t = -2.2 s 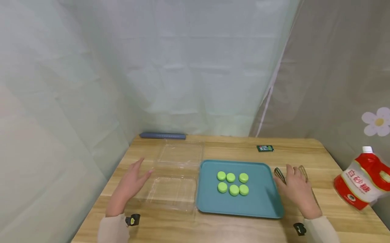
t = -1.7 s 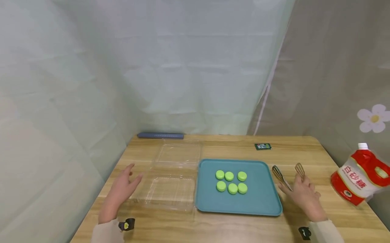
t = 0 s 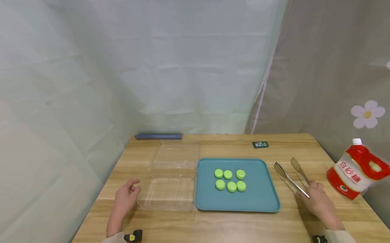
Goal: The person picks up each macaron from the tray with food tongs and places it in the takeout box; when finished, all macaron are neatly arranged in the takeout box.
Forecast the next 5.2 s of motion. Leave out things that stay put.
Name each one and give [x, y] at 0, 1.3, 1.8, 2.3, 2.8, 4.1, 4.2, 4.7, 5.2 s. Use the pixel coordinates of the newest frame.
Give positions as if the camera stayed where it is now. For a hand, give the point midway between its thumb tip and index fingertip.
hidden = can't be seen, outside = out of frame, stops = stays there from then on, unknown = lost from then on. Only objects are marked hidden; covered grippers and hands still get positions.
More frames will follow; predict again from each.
metal food tongs: [299, 183] [280, 176] [268, 174] [260, 176] [259, 176] [249, 170] [247, 168] [237, 162] [223, 158]
green macaron: [241, 174] [241, 174] [241, 174] [241, 174] [241, 173] [235, 165] [233, 163] [225, 159] [212, 156]
right hand: [298, 191] [281, 185] [272, 183] [264, 183] [264, 186] [258, 178] [256, 176] [247, 170] [235, 167]

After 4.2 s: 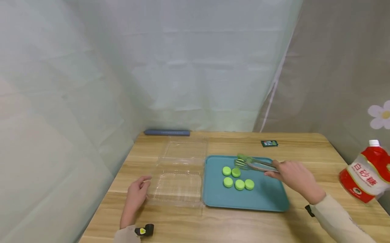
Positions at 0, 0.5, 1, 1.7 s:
metal food tongs: [259, 166] [250, 160] [237, 156] hidden
green macaron: [241, 161] [233, 157] [220, 153] hidden
right hand: [265, 175] [256, 169] [243, 165] unknown

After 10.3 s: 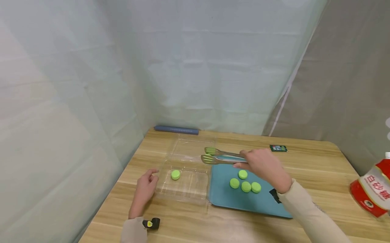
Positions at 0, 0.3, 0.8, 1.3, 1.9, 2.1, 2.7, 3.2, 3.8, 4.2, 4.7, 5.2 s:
metal food tongs: [227, 157] [218, 159] [208, 165] [206, 171] [206, 172] [206, 172] [208, 172] [220, 169] [235, 167] [247, 171] [262, 175] [262, 176]
green macaron: [209, 155] [200, 158] [191, 167] [190, 172] [190, 174] [190, 174] stops
right hand: [235, 167] [225, 167] [215, 172] [211, 177] [209, 178] [209, 178] [213, 178] [225, 176] [238, 176] [252, 181] [267, 184] [268, 187]

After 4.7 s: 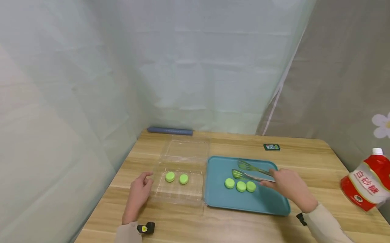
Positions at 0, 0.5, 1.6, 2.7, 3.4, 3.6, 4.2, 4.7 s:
metal food tongs: [257, 174] [257, 175] [249, 167] [215, 167] [209, 170] [208, 171] [208, 171] [215, 168]
green macaron: [238, 174] [238, 173] [229, 166] [197, 169] [194, 174] [194, 175] [194, 180] [194, 180]
right hand: [261, 183] [263, 186] [256, 177] [223, 173] [214, 175] [213, 176] [213, 177] [221, 174]

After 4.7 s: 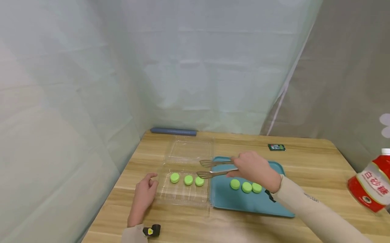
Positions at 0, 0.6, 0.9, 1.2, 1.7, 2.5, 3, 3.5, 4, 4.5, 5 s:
metal food tongs: [221, 169] [232, 172] [243, 176] [251, 181] [256, 185] [256, 184] [255, 178] [253, 173] [246, 171] [234, 171] [218, 177]
green macaron: [235, 184] [235, 184] [235, 184] [235, 184] [235, 184] [237, 182] [235, 178] [233, 173] [226, 171] [214, 173] [199, 182]
right hand: [227, 175] [239, 181] [248, 187] [255, 190] [260, 193] [263, 193] [262, 189] [261, 182] [254, 180] [242, 179] [225, 184]

